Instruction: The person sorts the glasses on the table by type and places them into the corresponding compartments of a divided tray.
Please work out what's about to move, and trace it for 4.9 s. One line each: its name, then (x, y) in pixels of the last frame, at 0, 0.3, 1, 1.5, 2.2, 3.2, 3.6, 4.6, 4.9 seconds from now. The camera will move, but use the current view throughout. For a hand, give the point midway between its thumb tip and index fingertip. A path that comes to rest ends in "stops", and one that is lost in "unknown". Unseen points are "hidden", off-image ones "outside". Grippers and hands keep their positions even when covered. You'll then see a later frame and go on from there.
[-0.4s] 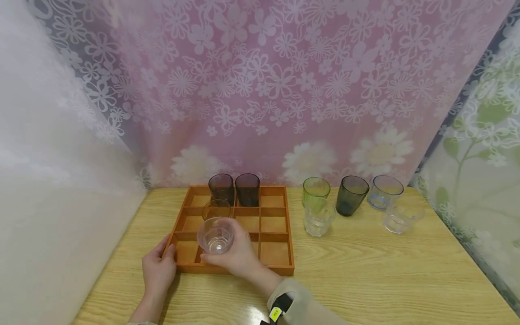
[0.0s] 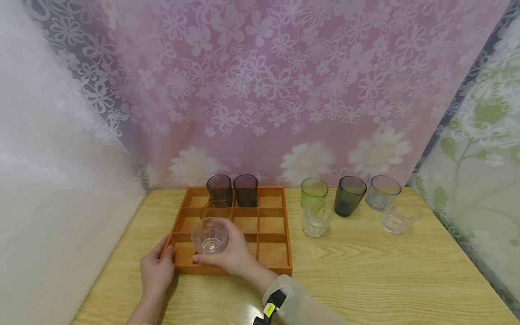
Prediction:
right hand: (207, 240) (208, 243) (213, 245) (226, 242) (279, 225) (328, 208) (323, 209) (318, 216) (319, 216)

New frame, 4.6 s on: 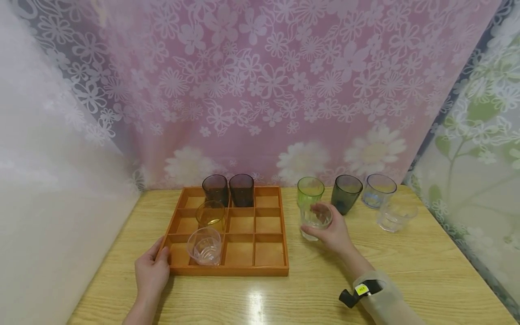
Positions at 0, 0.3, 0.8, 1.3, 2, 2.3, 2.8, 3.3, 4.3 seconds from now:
colorless faceted glass: (315, 221) (317, 222) (308, 217) (286, 221) (251, 228) (242, 231) (238, 238) (237, 242) (237, 245)
right hand: (314, 216) (315, 216) (306, 214) (282, 218) (247, 227) (239, 231) (234, 239) (236, 241) (268, 228)

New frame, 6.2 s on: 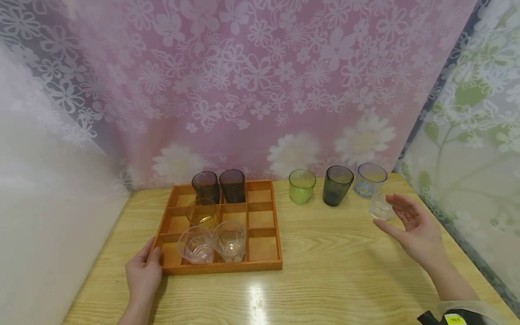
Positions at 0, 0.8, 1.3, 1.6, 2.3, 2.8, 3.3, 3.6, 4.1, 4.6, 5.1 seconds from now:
pinkish clear faceted glass: (387, 203) (387, 203) (387, 204) (387, 204) (386, 208) (362, 214) (328, 215) (309, 217) (284, 221) (266, 230) (263, 236)
right hand: (388, 209) (406, 195) (389, 195) (387, 196) (383, 199) (358, 205) (325, 210) (306, 213) (281, 218) (265, 229) (260, 235)

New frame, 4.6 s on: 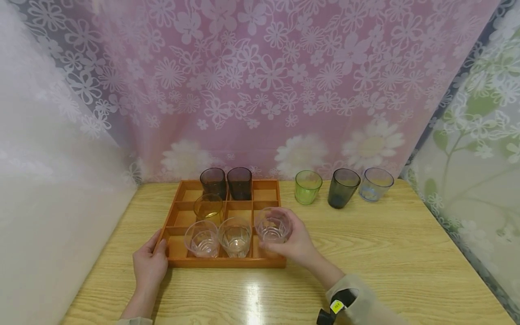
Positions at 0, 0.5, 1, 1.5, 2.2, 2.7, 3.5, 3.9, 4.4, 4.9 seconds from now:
pinkish clear faceted glass: (272, 228) (269, 234) (269, 237) stops
light green glass: (308, 187) (308, 187) (308, 187) (308, 187) (308, 187) (308, 187) (308, 185) (306, 185) (296, 188) (272, 192)
right hand: (271, 227) (267, 233) (267, 237) (274, 234) (316, 203) (314, 194) (309, 180) (305, 180) (294, 186) (270, 190)

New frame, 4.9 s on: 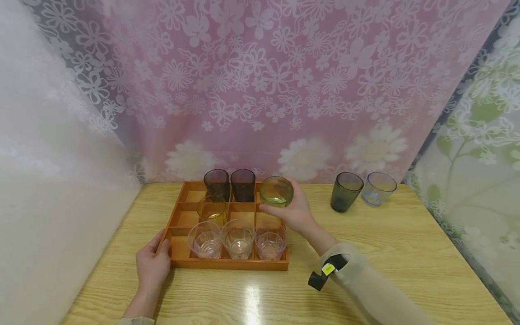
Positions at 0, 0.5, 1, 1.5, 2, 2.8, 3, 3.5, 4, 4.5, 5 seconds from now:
light green glass: (276, 194) (254, 195) (245, 199) (243, 202) (242, 204) (241, 210) stops
right hand: (273, 192) (253, 194) (243, 201) (244, 202) (243, 202) (248, 205) (250, 206) (267, 206) (303, 208) (335, 215) (359, 211)

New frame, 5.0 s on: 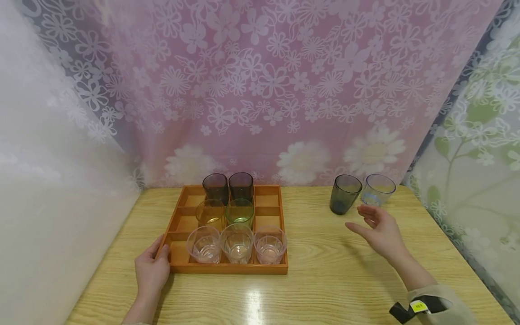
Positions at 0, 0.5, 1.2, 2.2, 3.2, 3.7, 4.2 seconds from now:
dark smoky tall glass: (344, 194) (344, 194) (345, 194) (337, 190) (282, 180) (272, 182) (269, 186)
right hand: (357, 213) (359, 201) (347, 186) (335, 182) (279, 174) (270, 175) (267, 179)

